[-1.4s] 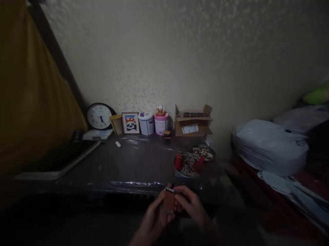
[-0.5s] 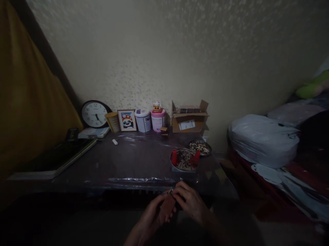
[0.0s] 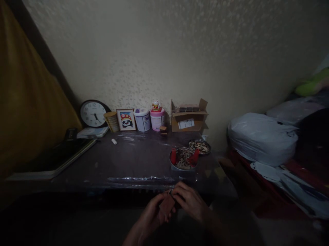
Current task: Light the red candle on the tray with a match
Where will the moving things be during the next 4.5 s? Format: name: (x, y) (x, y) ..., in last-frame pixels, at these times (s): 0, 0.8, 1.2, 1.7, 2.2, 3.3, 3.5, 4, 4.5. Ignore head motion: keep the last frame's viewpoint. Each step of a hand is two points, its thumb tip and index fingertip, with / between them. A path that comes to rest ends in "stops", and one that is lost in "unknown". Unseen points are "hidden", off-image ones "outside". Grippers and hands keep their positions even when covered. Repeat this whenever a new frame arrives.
small brown matchbox: (168, 203) (164, 198) (161, 198) (157, 196) (158, 192) (167, 184) stops
wooden matchstick: hidden (174, 187) (173, 189) (168, 190) hidden (176, 178) (177, 178) (173, 180) (172, 181)
left hand: (166, 194)/(174, 197) (162, 189)/(168, 182) (160, 186)/(165, 185) (155, 184)/(160, 190) (155, 182)/(159, 188) (162, 185)/(163, 179) stops
right hand: (174, 195)/(171, 198) (178, 187)/(175, 190) (173, 189)/(176, 192) (169, 192)/(171, 194) (160, 204)/(159, 208) (183, 176)/(181, 176) (181, 177)/(180, 178) (177, 184)/(174, 182) (177, 183)/(175, 182)

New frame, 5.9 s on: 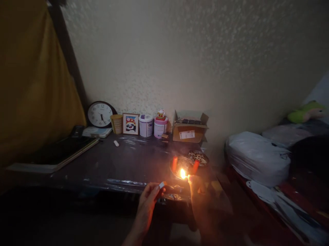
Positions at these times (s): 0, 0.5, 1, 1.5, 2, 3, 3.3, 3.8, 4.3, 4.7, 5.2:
wooden matchstick: (186, 176) (185, 174) (184, 171) (182, 160) (180, 158) (179, 157) (179, 157) (180, 158) (180, 158) (180, 158) (210, 160)

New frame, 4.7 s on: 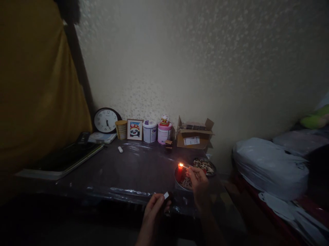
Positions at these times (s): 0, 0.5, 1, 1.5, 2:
wooden matchstick: (185, 167) (218, 172) (221, 176) (222, 179) (207, 166)
right hand: (189, 170)/(190, 169) (212, 170)/(211, 181) (226, 179)/(227, 180) (224, 180)/(225, 181) (210, 167)/(210, 169)

